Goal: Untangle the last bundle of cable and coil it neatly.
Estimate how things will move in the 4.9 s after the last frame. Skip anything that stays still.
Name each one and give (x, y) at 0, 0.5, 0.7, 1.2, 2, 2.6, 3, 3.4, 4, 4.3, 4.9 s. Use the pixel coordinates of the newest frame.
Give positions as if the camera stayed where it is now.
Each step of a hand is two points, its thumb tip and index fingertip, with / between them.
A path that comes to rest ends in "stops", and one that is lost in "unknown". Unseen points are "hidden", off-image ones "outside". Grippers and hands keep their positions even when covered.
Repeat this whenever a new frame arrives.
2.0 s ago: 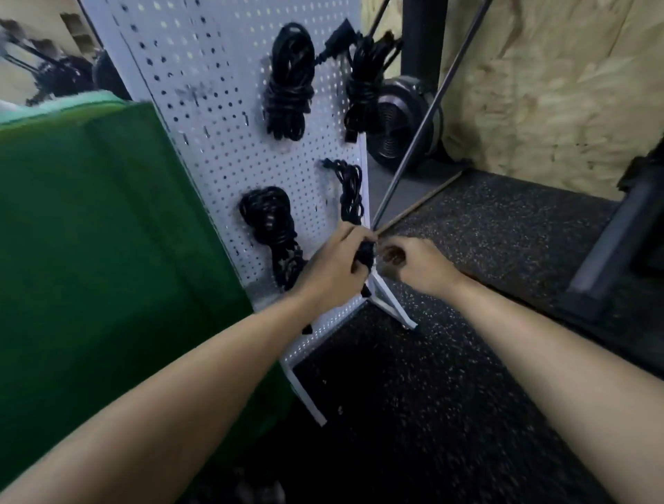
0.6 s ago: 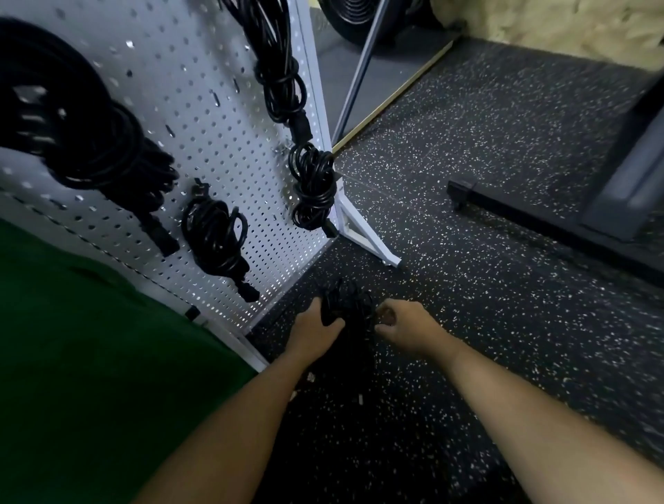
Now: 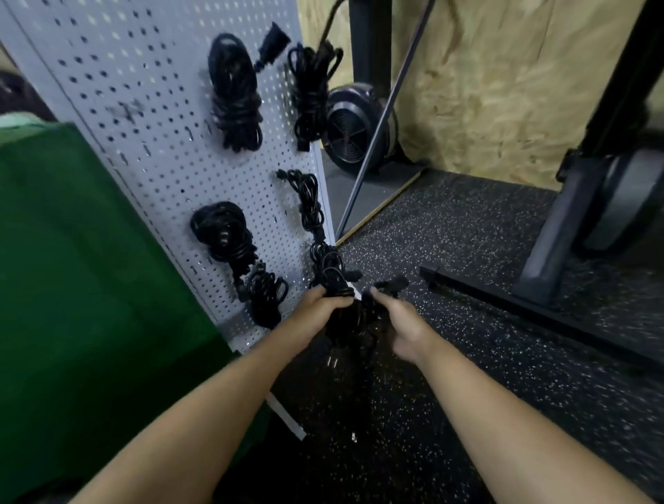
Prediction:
coiled black power cable: (337, 303) (273, 200) (201, 93) outside (106, 12) (117, 22) outside outside outside outside outside
coiled black power cable: (370, 312) (340, 249) (292, 213) (199, 144) (157, 124) (159, 143) stops
left hand: (353, 303)/(352, 297) (294, 200)/(286, 175) (267, 109)/(246, 116) (168, 21)/(148, 29) (140, 31)/(122, 37) (149, 45)/(127, 49) (135, 28)/(107, 17) outside outside outside outside
right hand: (368, 292)/(357, 303) (325, 195)/(329, 206) (279, 162)/(281, 157) (168, 134)/(196, 112) (118, 115)/(152, 79) (100, 126)/(154, 102) (142, 59)/(187, 41) outside outside outside outside

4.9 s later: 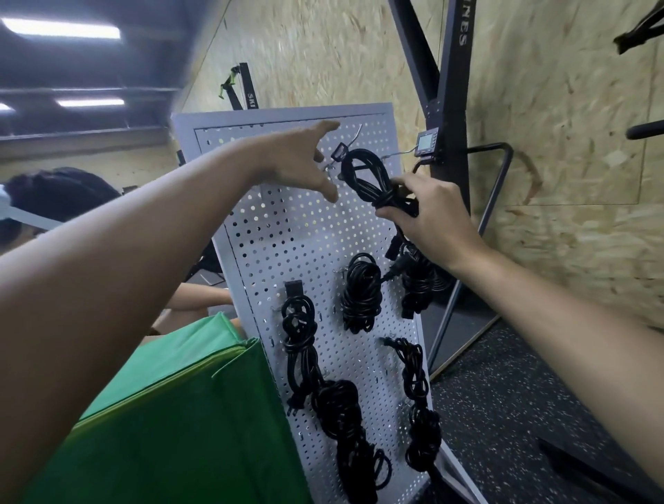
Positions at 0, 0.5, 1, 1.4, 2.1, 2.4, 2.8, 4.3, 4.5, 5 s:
coiled black power cable: (390, 195) (414, 189) (414, 170) (412, 166) (401, 159) (389, 159) (364, 161) (354, 209) stops
left hand: (341, 199)/(337, 122) (333, 159)/(350, 130) (337, 153)/(347, 149) (339, 151)/(345, 150) (336, 158)/(342, 154) (335, 156)/(342, 151) (330, 160)/(336, 141) (336, 139)/(353, 140) (390, 215)/(407, 218) (458, 485)/(468, 487)
right hand: (378, 209)/(390, 185) (402, 198)/(415, 187) (401, 173)/(415, 165) (404, 166)/(419, 158) (390, 160)/(404, 152) (379, 160)/(392, 150) (353, 167)/(364, 163) (379, 242)/(395, 214) (409, 299)/(412, 284) outside

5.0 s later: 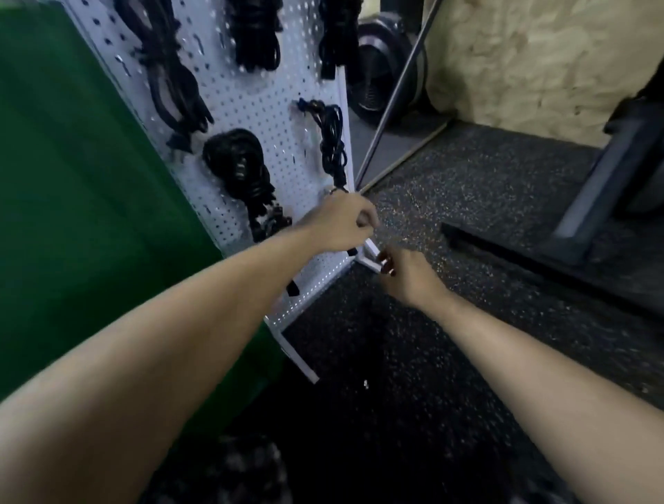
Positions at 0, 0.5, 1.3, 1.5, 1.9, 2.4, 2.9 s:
bundled black cable with pronged plug: hidden (375, 333) (403, 214) (433, 106) outside outside outside
left hand: (365, 227)/(374, 229) (382, 352)/(365, 348) (367, 186)/(389, 187) (397, 46)/outside outside outside outside
right hand: (373, 278)/(379, 267) (382, 339)/(387, 326) (411, 236)/(416, 223) (423, 150)/(427, 140) outside outside outside

